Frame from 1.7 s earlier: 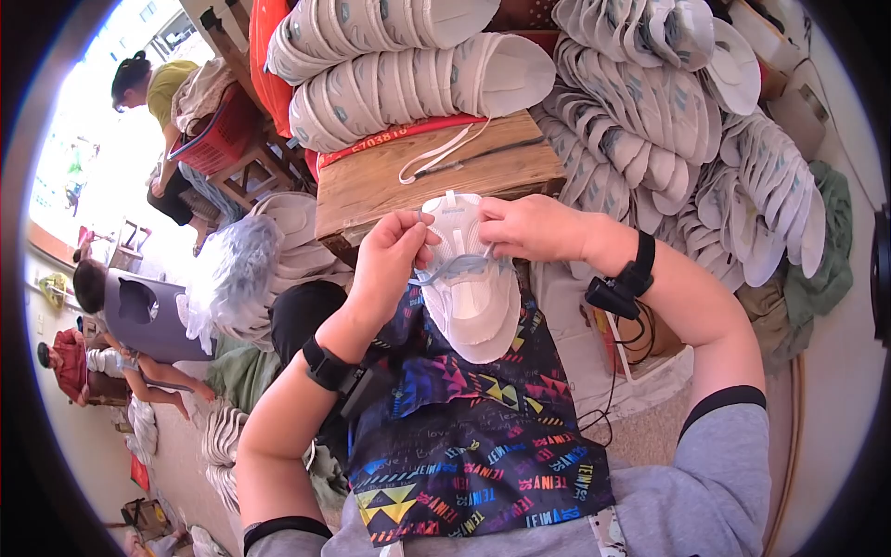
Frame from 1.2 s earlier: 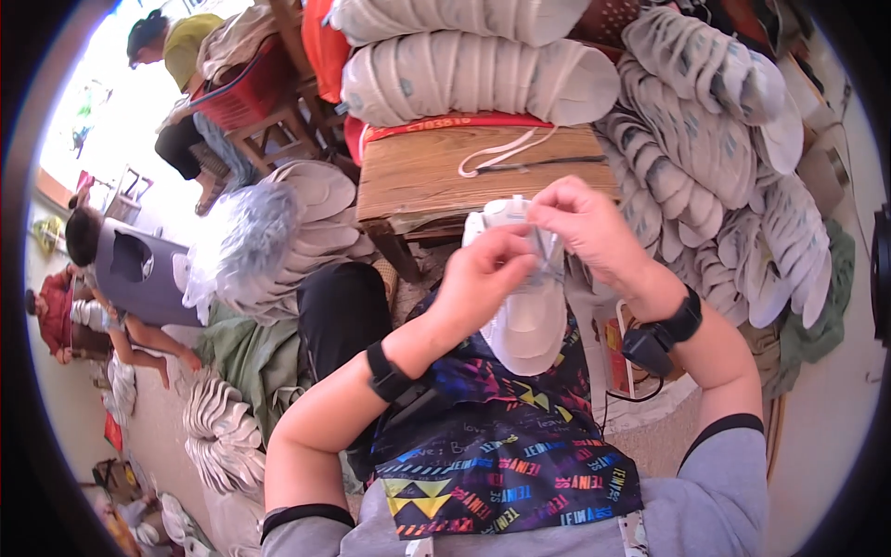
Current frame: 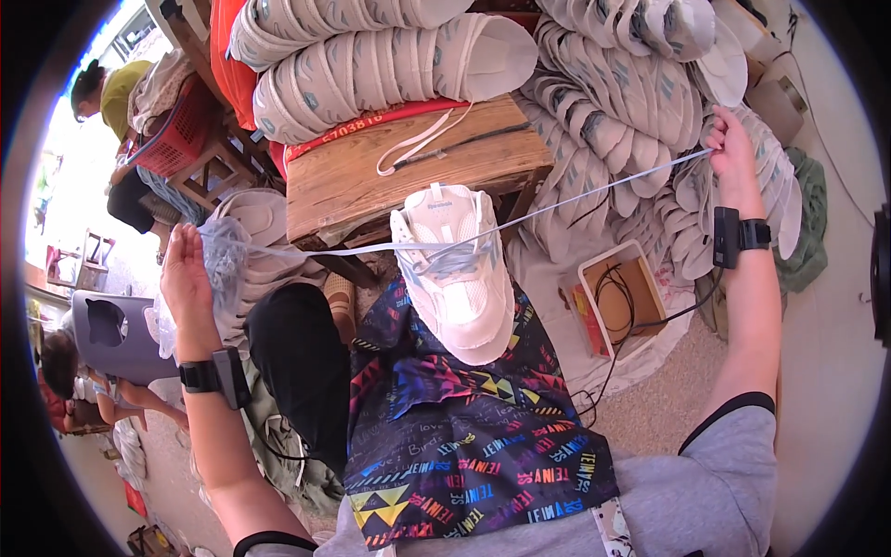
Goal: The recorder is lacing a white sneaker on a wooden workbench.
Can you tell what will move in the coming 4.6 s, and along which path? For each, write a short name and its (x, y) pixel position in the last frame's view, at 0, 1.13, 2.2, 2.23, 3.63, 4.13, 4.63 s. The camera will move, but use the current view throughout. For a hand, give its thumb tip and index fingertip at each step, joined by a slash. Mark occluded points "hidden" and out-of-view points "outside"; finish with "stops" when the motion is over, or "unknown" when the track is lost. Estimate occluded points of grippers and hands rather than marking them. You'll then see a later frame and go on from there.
left hand: (174, 233)/(180, 225) (386, 246)/(386, 243) (400, 262)/(400, 268) (402, 263)/(401, 268) (425, 253)/(415, 251) (423, 263)/(427, 237) (436, 255)/(425, 253)
right hand: (716, 105)/(717, 109) (486, 225)/(486, 228) (492, 250)/(496, 245) (493, 250)/(496, 246) (510, 241)/(489, 232) (510, 240)/(490, 230) (499, 244)/(496, 232)

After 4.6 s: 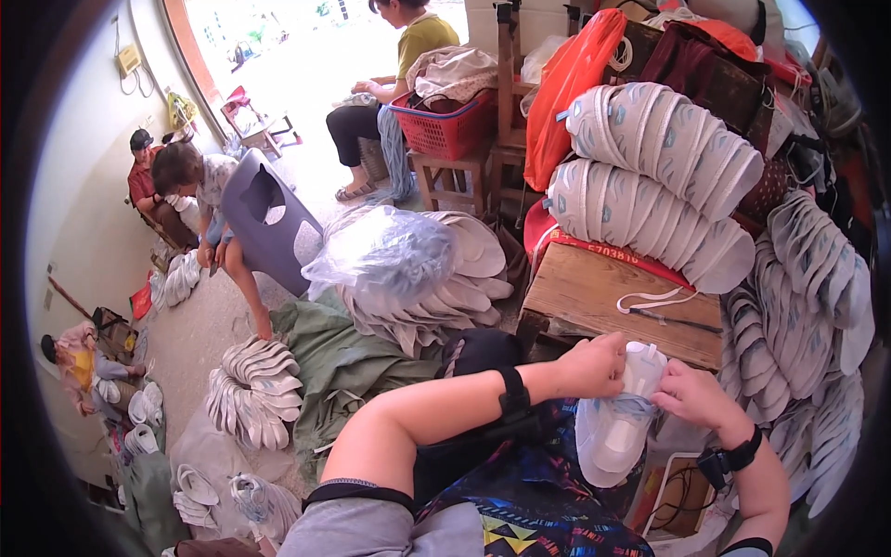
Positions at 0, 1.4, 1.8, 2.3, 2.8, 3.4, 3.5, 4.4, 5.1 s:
white sneaker upper: (620, 414) (618, 413) (619, 414) (643, 425) (624, 419) stops
light blue shoelace: (629, 405) (613, 394) (612, 397) (657, 403) (628, 404) (632, 398) stops
left hand: (614, 390)/(607, 384) (593, 345)/(603, 342) (599, 366)/(603, 363) (623, 377)/(622, 374) (621, 376)/(621, 372) (592, 394)/(598, 382) (589, 399)/(592, 388) (599, 376)/(608, 360) (572, 328)/(573, 324)
right hand: (658, 410)/(661, 400) (643, 385)/(645, 371) (628, 377)/(632, 363) (658, 268)/(664, 255) (647, 398)/(650, 395) (716, 364)/(720, 365) (704, 358)/(709, 362) (849, 361)/(848, 356) (648, 415)/(654, 411)

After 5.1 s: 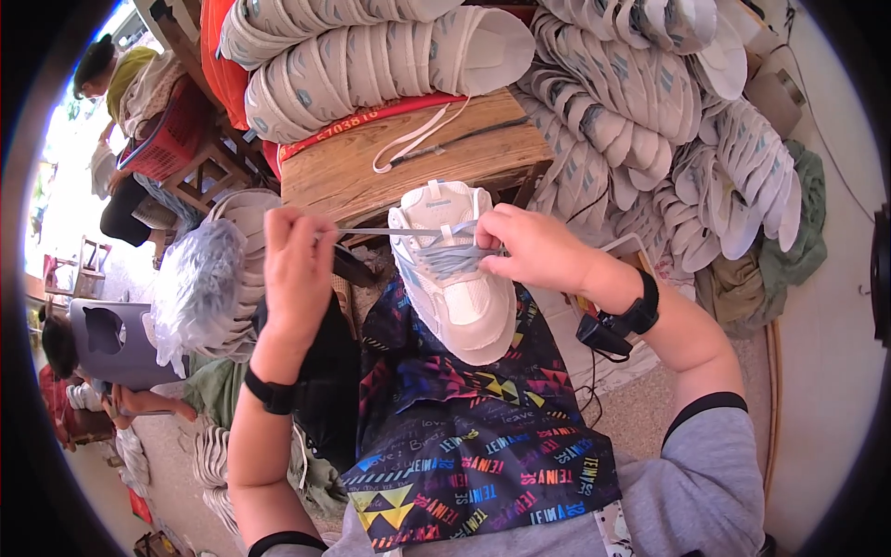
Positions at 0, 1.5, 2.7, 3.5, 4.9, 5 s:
left hand: (328, 234)/(324, 230) (412, 231)/(400, 228) (413, 274)/(434, 249) (404, 252)/(400, 232) (230, 299)/(231, 300) (229, 300)/(228, 301)
right hand: (490, 256)/(495, 246) (478, 222)/(483, 212) (515, 206)/(519, 203) (466, 245)/(473, 244) (566, 204)/(566, 201) (578, 200)/(577, 200)

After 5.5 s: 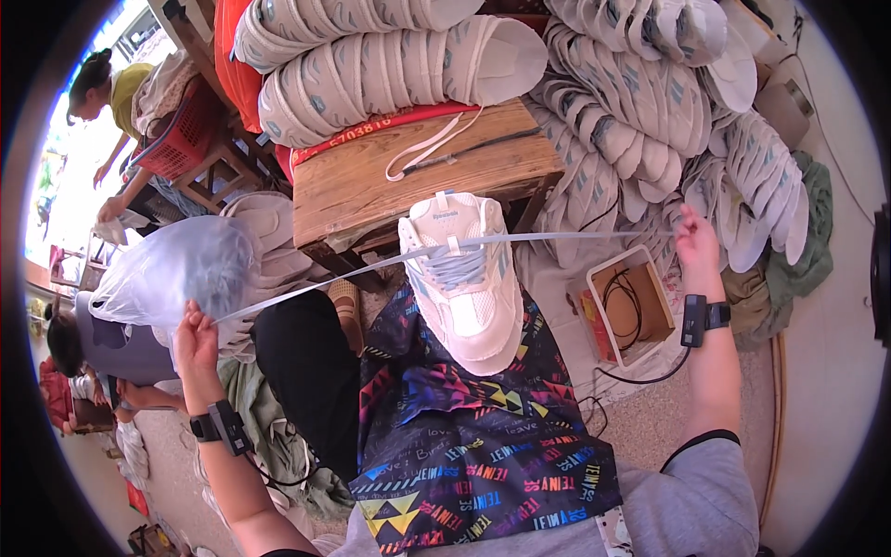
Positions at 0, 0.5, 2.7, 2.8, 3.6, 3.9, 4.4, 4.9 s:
left hand: (189, 310)/(188, 297) (333, 238)/(342, 232) (430, 230)/(425, 231) (445, 226)/(442, 227) (237, 224)/(241, 219) (204, 241)/(210, 229) (384, 232)/(388, 237) (433, 254)/(435, 245)
right hand: (686, 211)/(682, 201) (523, 212)/(516, 210) (464, 213)/(471, 210) (456, 198)/(463, 197) (616, 115)/(607, 111) (645, 135)/(635, 130) (499, 230)/(499, 238) (487, 222)/(479, 231)

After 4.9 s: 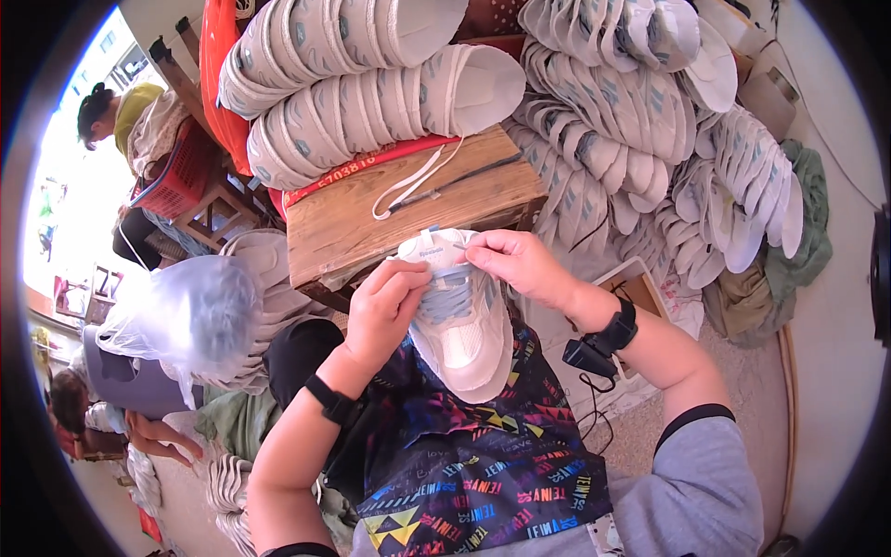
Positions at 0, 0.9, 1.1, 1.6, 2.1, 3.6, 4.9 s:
left hand: (424, 287)/(424, 279) (395, 290)/(395, 298) (396, 289)/(391, 295) (390, 285)/(401, 262) (425, 286)/(412, 283) (426, 273)/(429, 260) (416, 263)/(418, 258)
right hand: (474, 252)/(467, 262) (479, 262)/(486, 267) (482, 265)/(488, 266) (488, 262)/(471, 237) (486, 273)/(488, 262) (444, 242)/(441, 234) (426, 251)/(408, 251)

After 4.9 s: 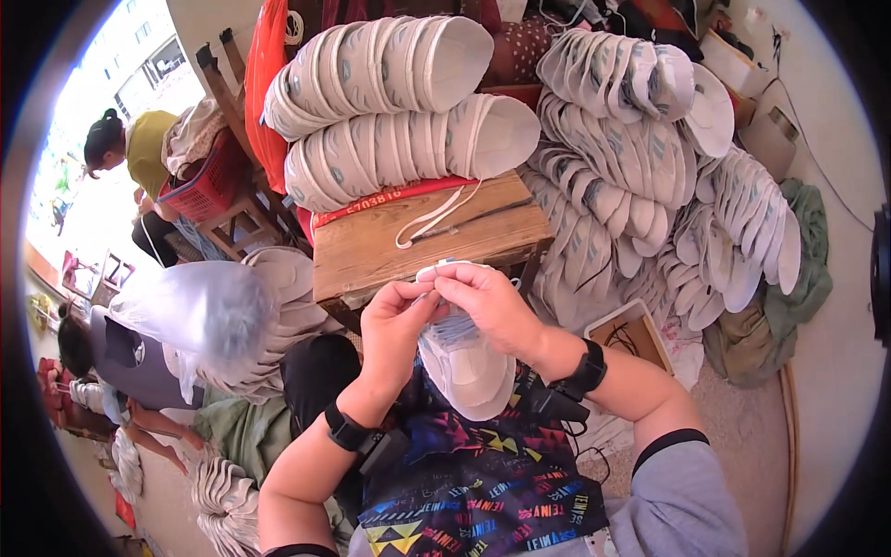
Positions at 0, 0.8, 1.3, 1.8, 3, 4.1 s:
left hand: (431, 292)/(433, 288) (340, 292)/(350, 291) (388, 315)/(387, 315) (404, 308)/(397, 309) (434, 257)/(432, 262) (381, 303)/(381, 300)
right hand: (440, 282)/(424, 281) (515, 243)/(505, 241) (498, 288)/(498, 283) (486, 287)/(480, 276) (453, 245)/(454, 249) (511, 270)/(499, 278)

